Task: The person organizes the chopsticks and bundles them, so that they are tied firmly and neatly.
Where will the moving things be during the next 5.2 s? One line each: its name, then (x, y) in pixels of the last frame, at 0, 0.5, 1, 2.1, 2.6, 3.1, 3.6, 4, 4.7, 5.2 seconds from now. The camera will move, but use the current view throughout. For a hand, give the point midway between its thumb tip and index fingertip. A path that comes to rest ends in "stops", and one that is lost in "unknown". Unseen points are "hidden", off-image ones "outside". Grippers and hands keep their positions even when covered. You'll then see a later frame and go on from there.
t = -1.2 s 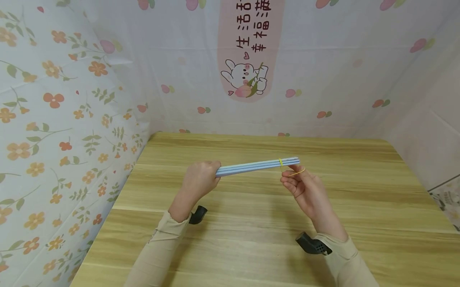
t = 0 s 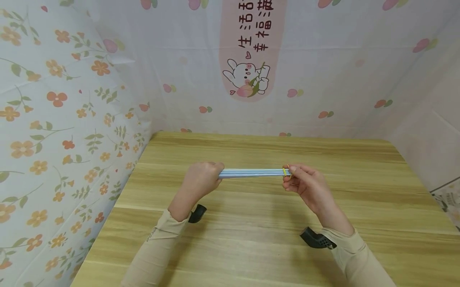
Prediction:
yellow rubber band: (286, 171) (287, 173) (284, 172) (284, 173) (279, 176) (279, 176) (278, 174) (278, 176) stops
right hand: (290, 169) (290, 170) (292, 170) (287, 176) (280, 177) (276, 177) (284, 176) (284, 181) (278, 182) (275, 181)

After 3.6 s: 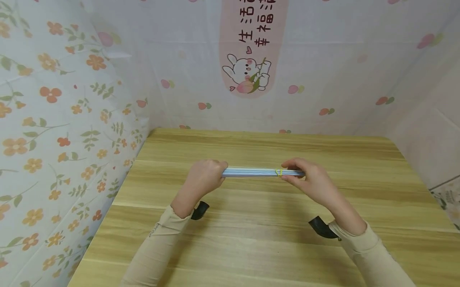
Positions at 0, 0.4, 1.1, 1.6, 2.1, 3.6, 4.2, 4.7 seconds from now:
yellow rubber band: (279, 172) (279, 174) (278, 175) (278, 176) (276, 176) (271, 175) stops
right hand: (285, 174) (285, 179) (279, 180) (276, 179) (271, 178) (269, 178) stops

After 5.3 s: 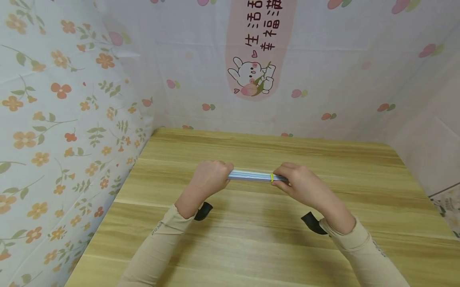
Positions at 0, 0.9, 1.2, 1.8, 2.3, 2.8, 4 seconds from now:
yellow rubber band: (272, 177) (269, 175) (267, 176) (268, 178) (268, 178) (266, 176) (262, 175)
right hand: (276, 183) (264, 180) (261, 179) (267, 182) (271, 184) (263, 179) (261, 179)

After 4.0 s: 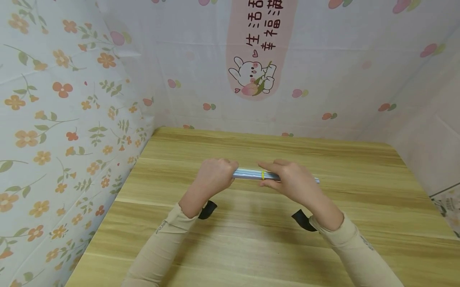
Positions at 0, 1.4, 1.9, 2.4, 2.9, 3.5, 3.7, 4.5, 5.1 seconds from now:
right hand: (261, 178) (265, 178) (274, 179) (282, 178) (288, 181) (290, 182) (292, 182) (294, 180) (298, 180)

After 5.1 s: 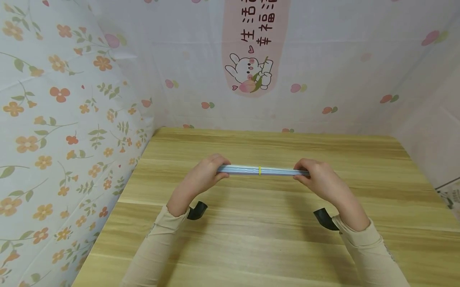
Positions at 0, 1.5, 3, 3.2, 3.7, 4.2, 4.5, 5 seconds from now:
bundle of light blue chopsticks: (260, 171) (257, 175) (256, 181) (256, 181) (254, 183) (253, 185) stops
yellow rubber band: (259, 171) (256, 175) (255, 180) (255, 181) (253, 183) (252, 184) (251, 185) (250, 188)
left hand: (231, 172) (230, 177) (229, 181) (229, 180) (228, 183) (227, 185) stops
right hand: (298, 176) (293, 183) (290, 188) (290, 188) (288, 189) (287, 190) stops

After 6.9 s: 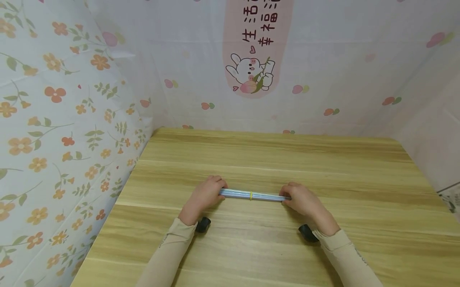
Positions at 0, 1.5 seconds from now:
left hand: (227, 195) (219, 168)
right hand: (285, 201) (291, 182)

